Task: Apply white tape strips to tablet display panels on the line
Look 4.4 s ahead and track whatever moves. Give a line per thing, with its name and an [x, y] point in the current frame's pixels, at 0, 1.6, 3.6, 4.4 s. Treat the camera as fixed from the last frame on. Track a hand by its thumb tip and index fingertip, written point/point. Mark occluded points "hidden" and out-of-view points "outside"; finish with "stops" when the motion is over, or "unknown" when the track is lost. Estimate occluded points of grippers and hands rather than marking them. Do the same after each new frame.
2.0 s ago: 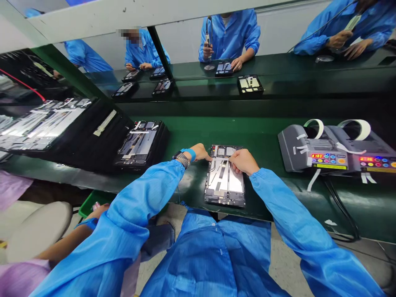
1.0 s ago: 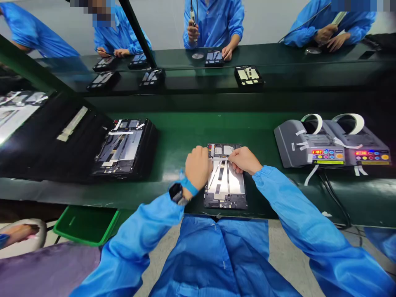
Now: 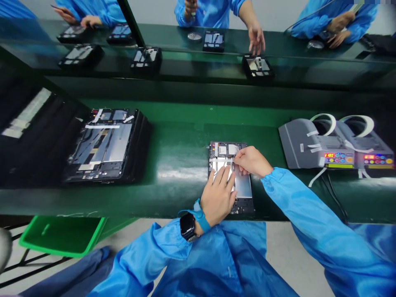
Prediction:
tablet display panel: [231, 177] [230, 178] [93, 137] [93, 137]
long white tape strip: [223, 159] [225, 158] [96, 119] [96, 119]
left hand: [237, 192]/[235, 173] [219, 191]/[206, 171] [193, 178]/[192, 176] [243, 167]/[237, 153]
right hand: [234, 162]/[235, 165] [243, 196]/[251, 179] unknown

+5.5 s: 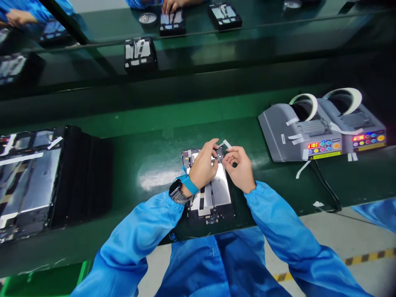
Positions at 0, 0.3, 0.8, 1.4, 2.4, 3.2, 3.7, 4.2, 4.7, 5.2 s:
short white tape strip: [227, 144] [249, 142] [240, 142] [223, 149] [218, 157] stops
short white tape strip: [220, 146] [228, 146] [219, 138] [218, 138] [211, 132] [206, 132] [201, 130] [198, 130] stops
left hand: [215, 161]/[220, 140] [221, 160]/[229, 140] [214, 158]/[220, 133] [213, 158]/[217, 133] [216, 156]/[213, 135] [216, 156]/[209, 133] [216, 156]/[206, 133] stops
right hand: [223, 161]/[229, 151] [236, 157]/[245, 149] [232, 162]/[238, 150] [227, 164]/[221, 157] [225, 165]/[218, 157] [220, 159]/[227, 162] [218, 159]/[224, 160] [220, 158]/[224, 161] [216, 159]/[224, 161] [221, 158]/[224, 161]

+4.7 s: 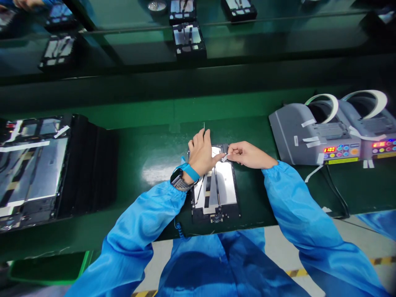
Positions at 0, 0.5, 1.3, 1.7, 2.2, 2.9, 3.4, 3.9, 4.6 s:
short white tape strip: [204, 126] [204, 126] [204, 126] [204, 127] [191, 118] [191, 169] [188, 145] [189, 150] [189, 153]
left hand: [223, 154]/[210, 130] [223, 154]/[211, 130] [224, 154]/[210, 130] [223, 153]/[211, 131] [210, 148]/[201, 127] [188, 176]/[186, 162] [194, 167]/[194, 162] [193, 164]/[194, 164] [192, 161]/[193, 162]
right hand: [224, 157]/[231, 160] [228, 157]/[231, 160] [229, 150]/[239, 153] [226, 155]/[235, 157] [224, 158]/[232, 153] [192, 170]/[200, 170] [201, 164]/[190, 149] [199, 160]/[192, 156] [199, 158]/[193, 157]

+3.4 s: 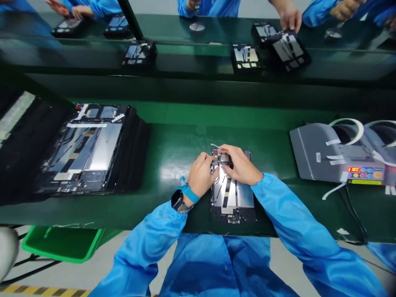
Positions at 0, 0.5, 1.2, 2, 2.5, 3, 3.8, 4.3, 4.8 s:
left hand: [216, 167]/[216, 162] [215, 164]/[216, 164] [214, 162]/[215, 163] [213, 163]/[214, 162] [212, 165]/[214, 165] [212, 166]/[215, 167] [215, 162]/[212, 162] [218, 163]/[210, 157] [216, 162]/[209, 157]

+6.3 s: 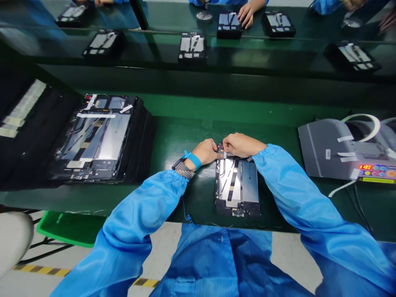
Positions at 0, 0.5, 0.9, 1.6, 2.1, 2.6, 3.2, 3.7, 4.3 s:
right hand: [231, 149]/[229, 153] [231, 150]/[229, 153] [230, 151]/[228, 154] [227, 154]/[227, 154] [226, 157]/[227, 152] [226, 158]/[227, 152] [226, 158]/[226, 148] [226, 151]/[230, 145] [228, 143]/[231, 141]

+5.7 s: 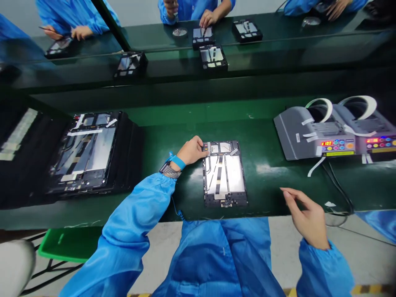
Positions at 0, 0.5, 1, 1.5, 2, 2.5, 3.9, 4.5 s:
long white tape strip: [316, 166] [316, 166] [316, 166] [316, 166] [316, 166] [318, 167] [219, 179] [214, 170]
left hand: [208, 153]/[201, 147] [205, 157]/[210, 155] [204, 159]/[211, 156] [203, 163]/[207, 155] [205, 162]/[210, 154] [206, 160]/[208, 152] [204, 174]/[208, 182] [206, 170]/[204, 171]
right hand: [284, 193]/[280, 190] [292, 194]/[287, 190] [292, 196]/[288, 191] [280, 194]/[276, 189] [294, 199]/[289, 194] [315, 175]/[313, 180] [227, 181]/[240, 188] [221, 170]/[232, 176]

